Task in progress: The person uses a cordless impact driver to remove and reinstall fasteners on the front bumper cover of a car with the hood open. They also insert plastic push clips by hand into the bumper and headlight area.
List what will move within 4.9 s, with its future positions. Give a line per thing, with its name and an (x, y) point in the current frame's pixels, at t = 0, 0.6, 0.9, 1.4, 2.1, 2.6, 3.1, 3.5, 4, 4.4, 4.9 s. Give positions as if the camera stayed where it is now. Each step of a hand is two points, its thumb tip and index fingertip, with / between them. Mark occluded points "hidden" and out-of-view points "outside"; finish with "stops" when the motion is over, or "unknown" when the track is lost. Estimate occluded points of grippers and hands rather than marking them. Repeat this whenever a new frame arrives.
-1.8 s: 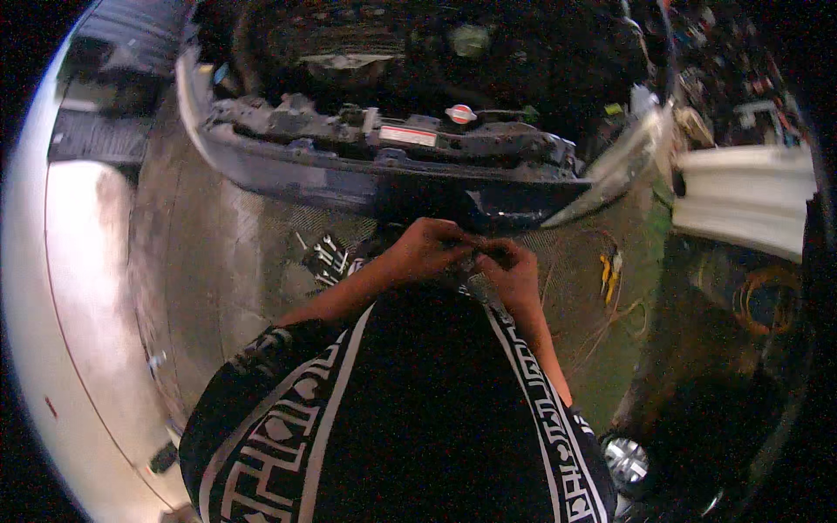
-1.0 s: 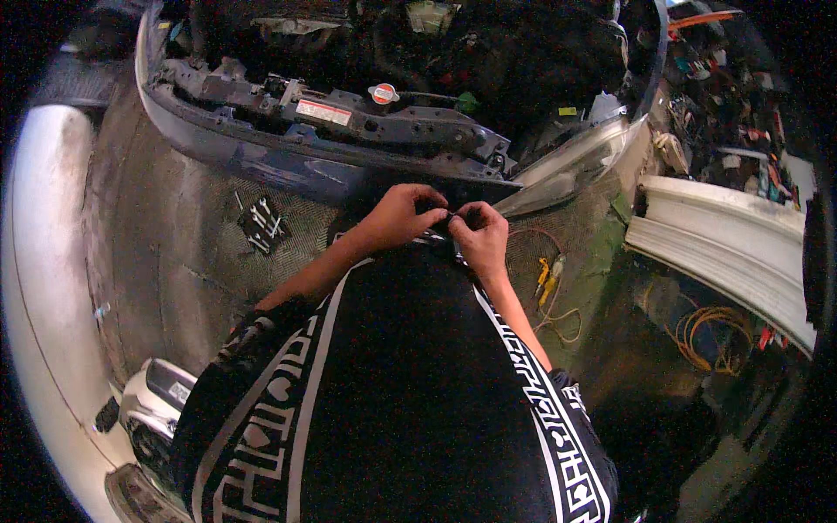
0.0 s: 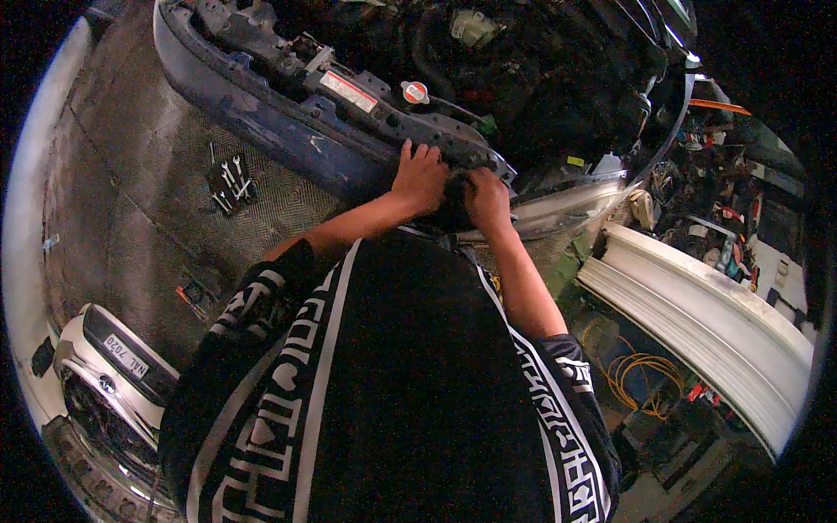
black plastic push clip: hidden hidden hidden hidden hidden hidden hidden hidden (512, 11) (480, 157) (449, 223)
left hand: (441, 187)/(436, 165) (437, 177)/(436, 167) (438, 175)/(437, 169) (440, 175)/(437, 166) (458, 195)/(439, 168) (381, 119)/(367, 106) (347, 124)/(336, 119) (347, 129)/(336, 123) (391, 93)/(382, 73) (475, 170)/(477, 152) (442, 227)/(446, 217)
right hand: (466, 185)/(466, 176) (462, 181)/(460, 176) (460, 180)/(461, 180) (459, 177)/(462, 174) (464, 160)/(468, 155) (472, 154)/(475, 145) outside outside (510, 19)/(520, 0) (482, 171)/(493, 148) (451, 229)/(447, 224)

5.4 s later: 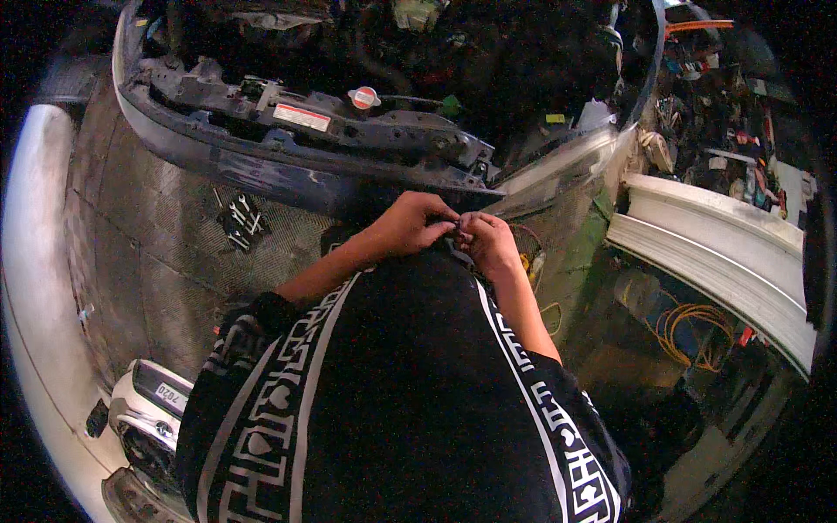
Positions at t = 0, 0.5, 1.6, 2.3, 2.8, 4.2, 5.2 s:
black plastic push clip: (458, 225) (462, 203) (443, 195) (437, 196) (486, 184) hidden (496, 173)
left hand: (447, 228)/(452, 219) (450, 211)/(455, 199) (438, 201)/(442, 190) (429, 197)/(432, 187) (440, 197)/(438, 172) (434, 194)/(430, 162) (436, 193)/(433, 163)
right hand: (464, 220)/(460, 218) (473, 199)/(466, 199) (448, 201)/(449, 193) (441, 197)/(442, 193) (483, 189)/(486, 185) (485, 187)/(485, 182) (491, 181)/(495, 172)

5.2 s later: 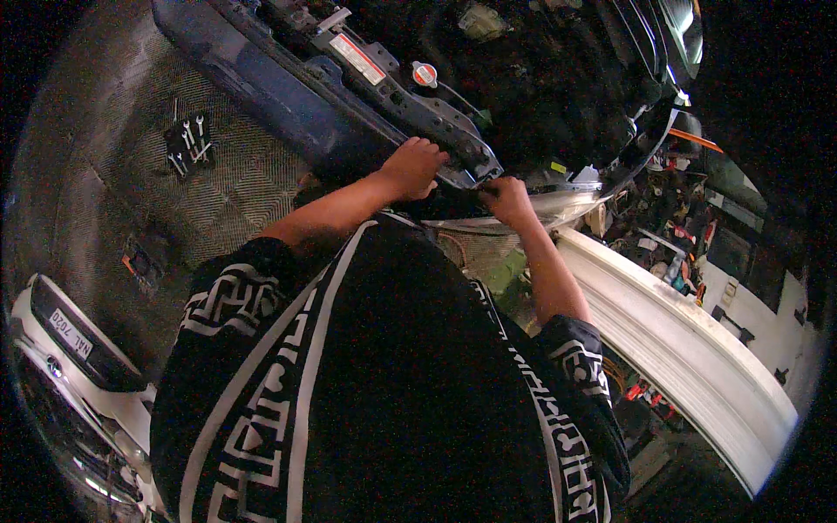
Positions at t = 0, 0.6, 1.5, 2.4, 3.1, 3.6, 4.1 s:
black plastic push clip: hidden hidden hidden hidden outside (475, 158) (397, 203)
left hand: (432, 187)/(441, 160) (421, 190)/(431, 166) (372, 113)/(361, 110) (372, 114)/(362, 113) (372, 114)/(362, 115) (420, 118)/(418, 103) (394, 215)/(389, 199)
right hand: (481, 195)/(485, 188) (461, 194)/(478, 194) outside outside outside (471, 164)/(479, 155) (401, 213)/(400, 190)

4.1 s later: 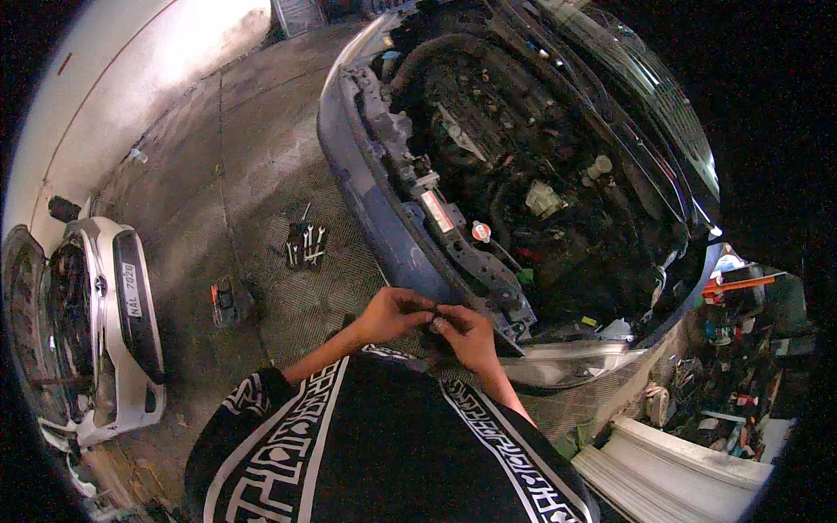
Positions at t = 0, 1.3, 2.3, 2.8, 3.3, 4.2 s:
black plastic push clip: (434, 314) (284, 191) (343, 126) (336, 114) (367, 115) (361, 110)
left hand: (428, 318)/(430, 309) (276, 191)/(281, 188) (336, 121)/(342, 122) (329, 107)/(336, 107) (346, 111)/(362, 98) (351, 113)/(367, 105)
right hand: (435, 322)/(440, 307) (290, 191)/(289, 198) (345, 128)/(347, 129) (337, 119)/(339, 121) (366, 115)/(373, 115) (358, 113)/(364, 108)

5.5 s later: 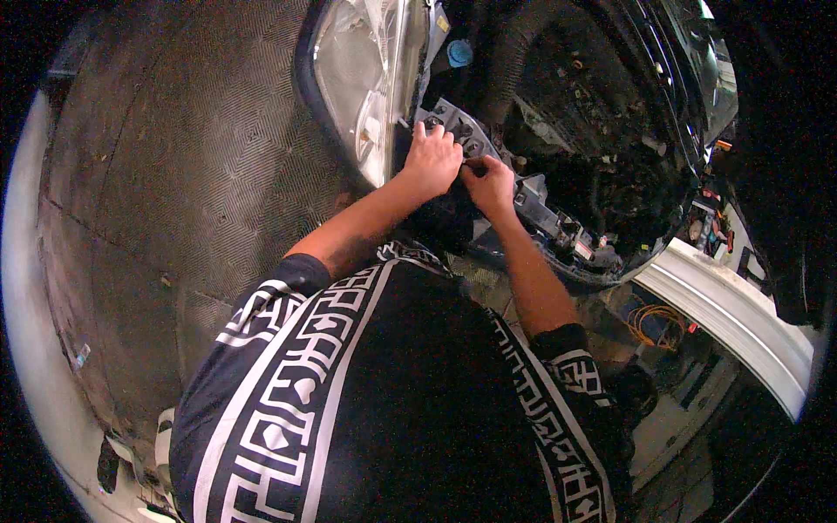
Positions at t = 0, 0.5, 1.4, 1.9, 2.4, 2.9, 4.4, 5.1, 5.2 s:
black plastic push clip: (464, 162) (473, 178) hidden hidden hidden hidden (468, 170) (464, 183) (462, 184)
left hand: (444, 165)/(446, 153) (440, 188)/(450, 151) (444, 160)/(453, 153) (442, 159)/(450, 151) (439, 161)/(448, 150) (442, 161)/(449, 151) (447, 165)/(446, 153) (412, 182)/(423, 151) (412, 182)/(425, 151)
right hand: (461, 168)/(471, 166) (474, 184)/(479, 178) (465, 178)/(464, 175) (464, 175)/(465, 175) (466, 174)/(464, 162) (470, 172)/(470, 161) (469, 174)/(475, 167) (465, 191)/(472, 184) (462, 190)/(470, 184)

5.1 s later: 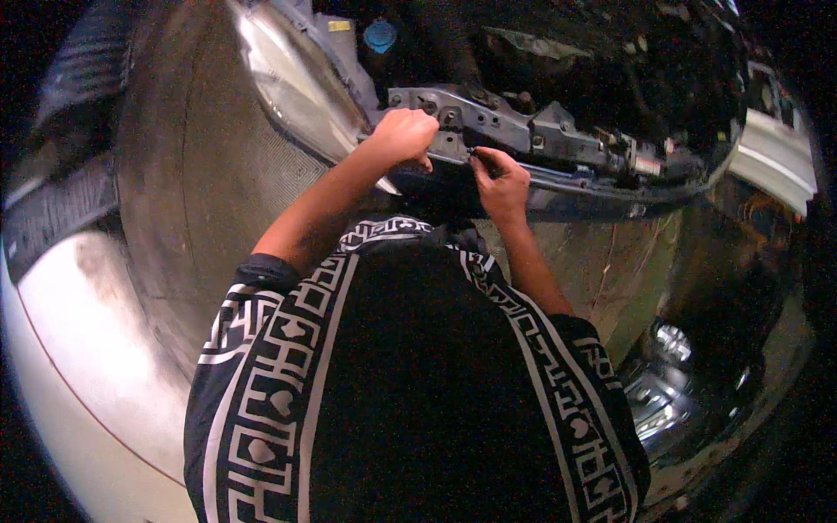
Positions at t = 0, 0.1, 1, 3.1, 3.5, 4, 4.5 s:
left hand: (423, 171)/(421, 136) (422, 172)/(423, 135) (434, 174)/(432, 146) (440, 172)/(434, 150) stops
right hand: (475, 159)/(480, 148) (471, 160)/(476, 150) (460, 156)/(464, 149) (464, 153)/(473, 140) stops

